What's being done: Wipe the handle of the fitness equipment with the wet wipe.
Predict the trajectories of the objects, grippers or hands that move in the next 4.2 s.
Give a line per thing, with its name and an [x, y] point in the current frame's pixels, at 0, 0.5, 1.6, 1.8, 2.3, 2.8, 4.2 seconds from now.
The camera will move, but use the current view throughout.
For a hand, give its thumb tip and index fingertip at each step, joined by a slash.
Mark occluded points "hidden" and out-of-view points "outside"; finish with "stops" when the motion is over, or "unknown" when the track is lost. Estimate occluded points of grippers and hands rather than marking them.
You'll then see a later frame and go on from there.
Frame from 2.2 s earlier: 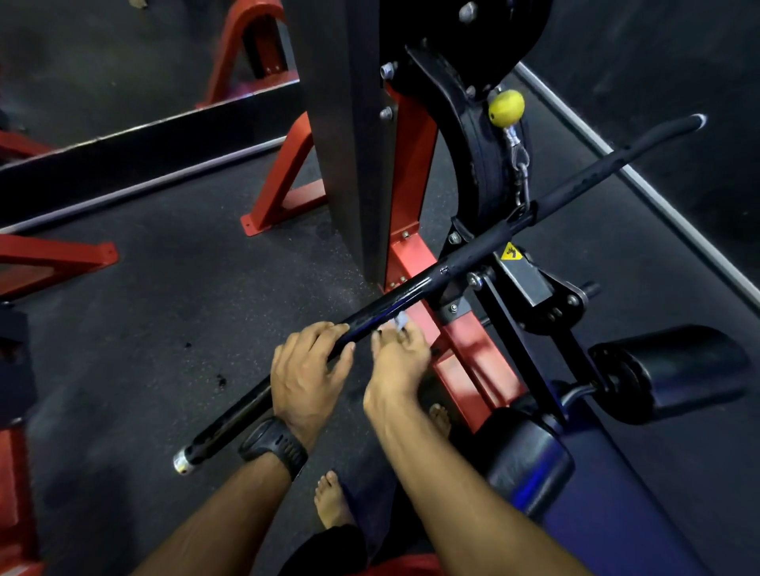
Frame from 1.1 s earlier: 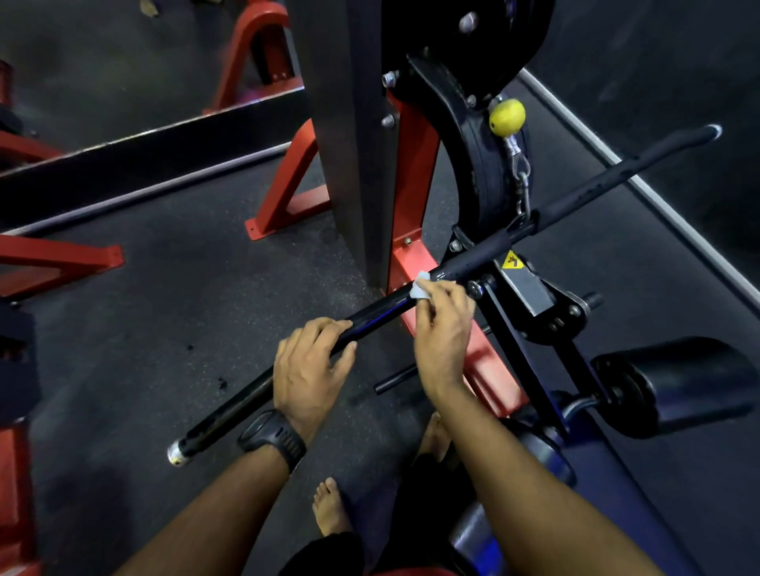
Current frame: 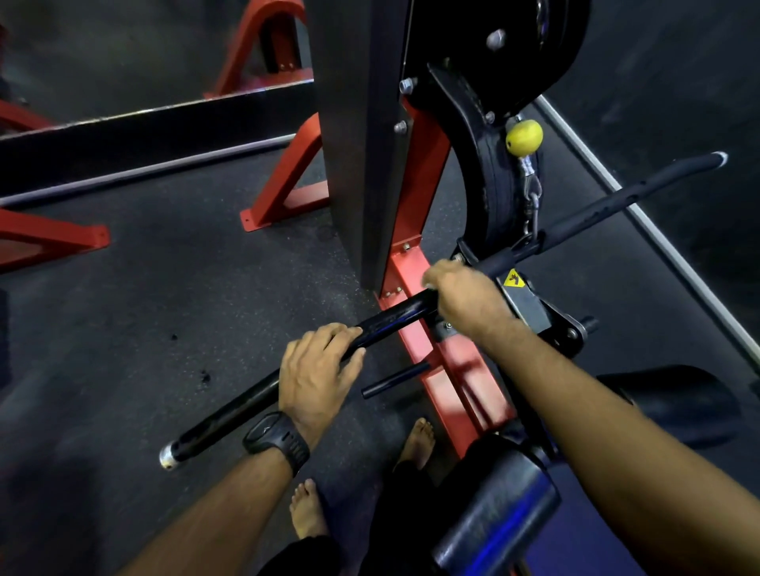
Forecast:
white wet wipe: [430, 280] [434, 299] [412, 309] [430, 282] [421, 286] [409, 291] [435, 301]
left hand: [358, 350]/[354, 333] [359, 349]/[355, 332] [362, 341]/[358, 324] [363, 340]/[360, 323] [373, 339]/[371, 319] [376, 339]/[373, 320] [381, 335]/[377, 318]
right hand: [442, 287]/[427, 282] [441, 313]/[438, 297] [416, 320]/[410, 309] [426, 296]/[417, 285] [438, 289]/[421, 289] [430, 286]/[413, 293] [428, 317]/[428, 297]

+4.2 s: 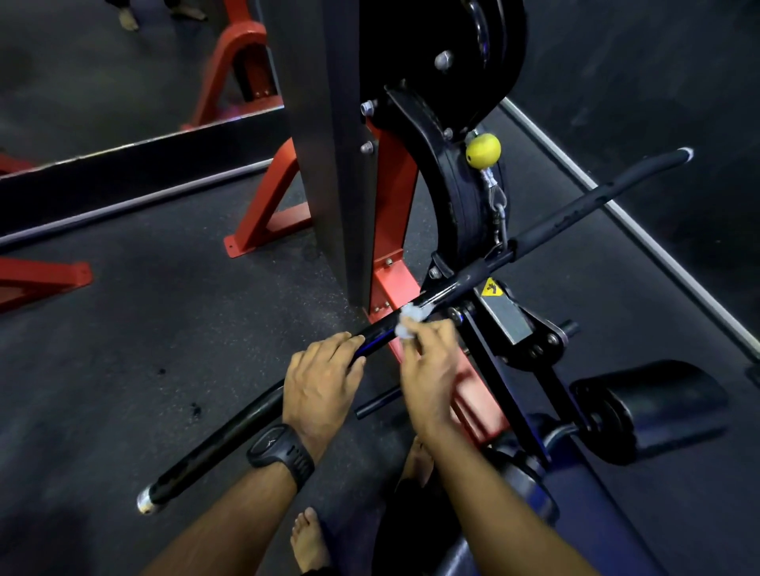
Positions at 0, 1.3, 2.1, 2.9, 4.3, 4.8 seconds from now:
white wet wipe: [411, 318] [384, 348] [439, 315] [427, 284] [442, 287] [458, 278]
left hand: [357, 358]/[354, 340] [359, 354]/[355, 334] [358, 353]/[357, 330] [367, 352]/[366, 327] [373, 349]/[372, 324] [385, 336]/[384, 314]
right hand: [406, 334]/[404, 314] [388, 340]/[396, 334] [436, 309]/[442, 306] [432, 304]/[421, 292] [455, 300]/[449, 281] [468, 281]/[465, 270]

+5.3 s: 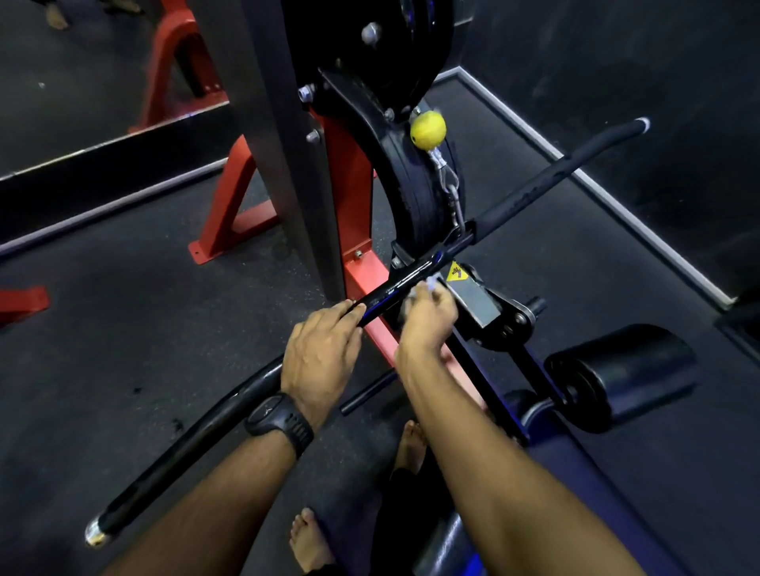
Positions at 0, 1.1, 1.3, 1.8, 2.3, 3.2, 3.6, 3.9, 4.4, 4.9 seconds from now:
white wet wipe: [425, 286] [393, 309] [387, 314] [417, 260] [458, 254] [403, 303] [422, 319] [561, 457] hidden hidden
left hand: [354, 331]/[354, 304] [355, 329]/[356, 302] [349, 333]/[350, 306] [356, 331]/[358, 303] [363, 323]/[366, 297] [354, 331]/[363, 304] [334, 370]/[344, 343] [406, 442]/[418, 405] outside unknown
right hand: [424, 285]/[422, 279] [386, 307]/[384, 293] [385, 311]/[381, 303] [421, 282]/[409, 262] [451, 264]/[456, 254] [391, 312]/[381, 302] [429, 332]/[419, 334] [552, 460]/[546, 466] unknown

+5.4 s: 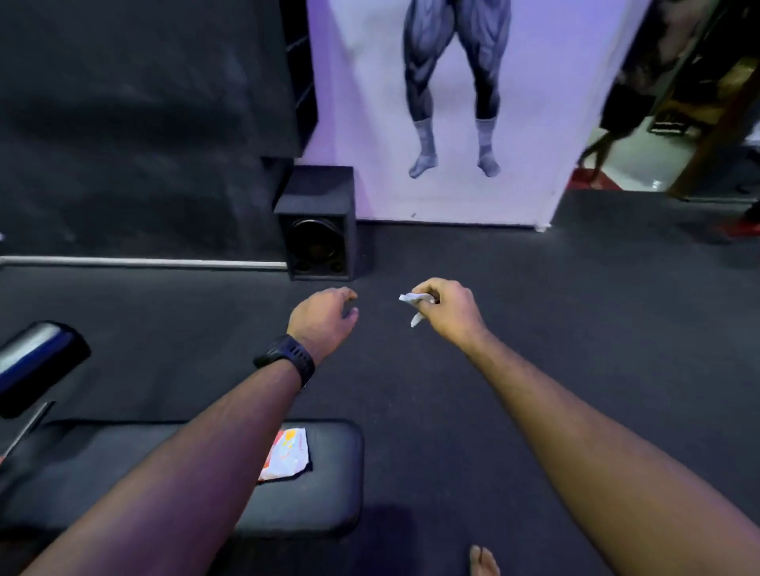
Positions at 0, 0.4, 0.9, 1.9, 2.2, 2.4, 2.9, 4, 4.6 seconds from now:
white wet wipe: [416, 305] [379, 254] [260, 203] outside outside outside outside outside outside
left hand: [353, 302]/[352, 290] [328, 273]/[321, 266] [230, 237]/[219, 236] outside outside outside outside outside outside
right hand: [411, 292]/[412, 299] [364, 243]/[371, 250] [252, 199]/[258, 204] outside outside outside outside outside outside

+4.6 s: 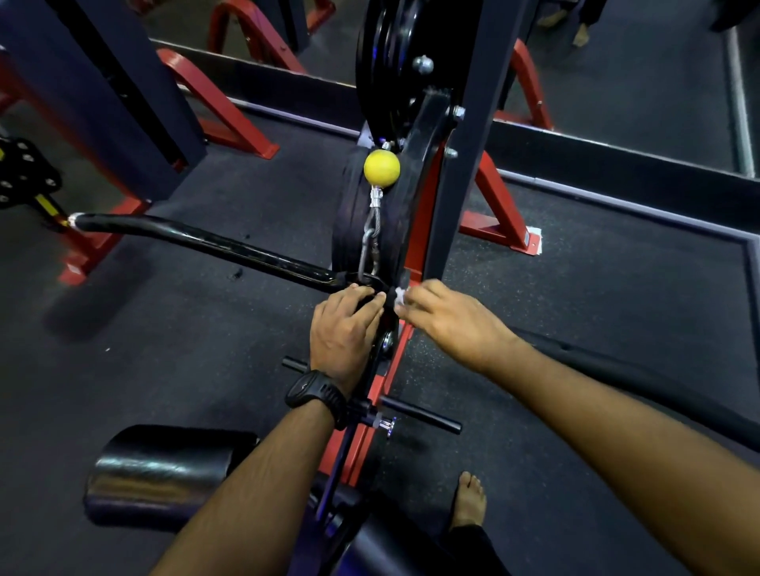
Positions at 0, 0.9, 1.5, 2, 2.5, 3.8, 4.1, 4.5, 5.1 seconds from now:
white wet wipe: [401, 296] [437, 298] [450, 304] [419, 312] [449, 317] [465, 305] [458, 311] [509, 321] [497, 333]
left hand: [376, 309]/[377, 294] [380, 307]/[380, 290] [396, 315]/[400, 297] [399, 312]/[403, 296] [406, 310]/[404, 294] [417, 317]/[408, 296] [427, 318]/[419, 299] [428, 319]/[422, 299] [433, 323]/[424, 299]
right hand: [422, 328]/[406, 315] [438, 295]/[434, 301] [453, 312]/[444, 304] [454, 339]/[435, 324] [464, 341]/[452, 329] [485, 310]/[469, 318] [476, 313]/[461, 311] [513, 316]/[499, 320] [502, 350]/[488, 340]

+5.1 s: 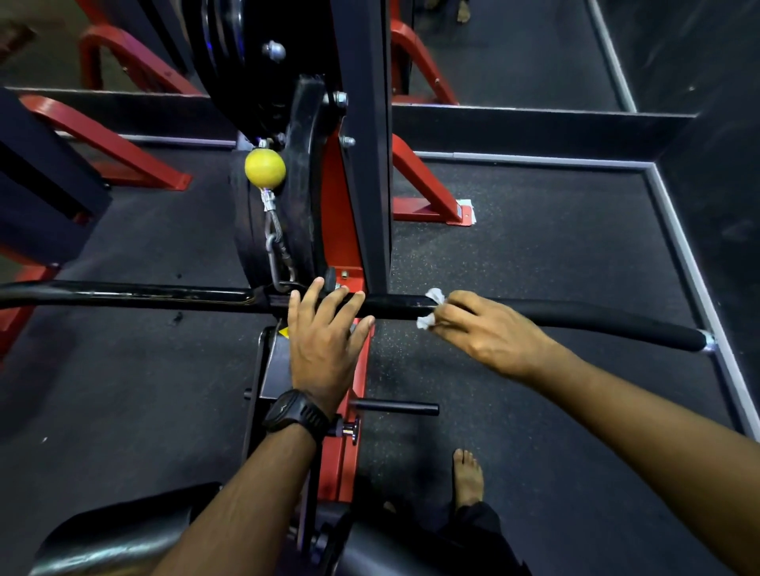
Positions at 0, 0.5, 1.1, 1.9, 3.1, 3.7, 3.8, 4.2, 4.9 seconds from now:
white wet wipe: [431, 308] [449, 301] [442, 296] [454, 305] [486, 296] [498, 292] [508, 290] [478, 298] [500, 299]
left hand: [365, 314]/[353, 293] [373, 311]/[360, 291] [393, 319]/[378, 297] [410, 323]/[396, 298] [440, 319]/[426, 292] stops
right hand: [439, 323]/[424, 317] [471, 312]/[453, 304] [463, 292]/[451, 301] [473, 330]/[462, 313] [515, 310]/[501, 295] [514, 317]/[504, 294] [517, 318]/[507, 292] [494, 293]/[479, 295] [522, 305]/[502, 299]

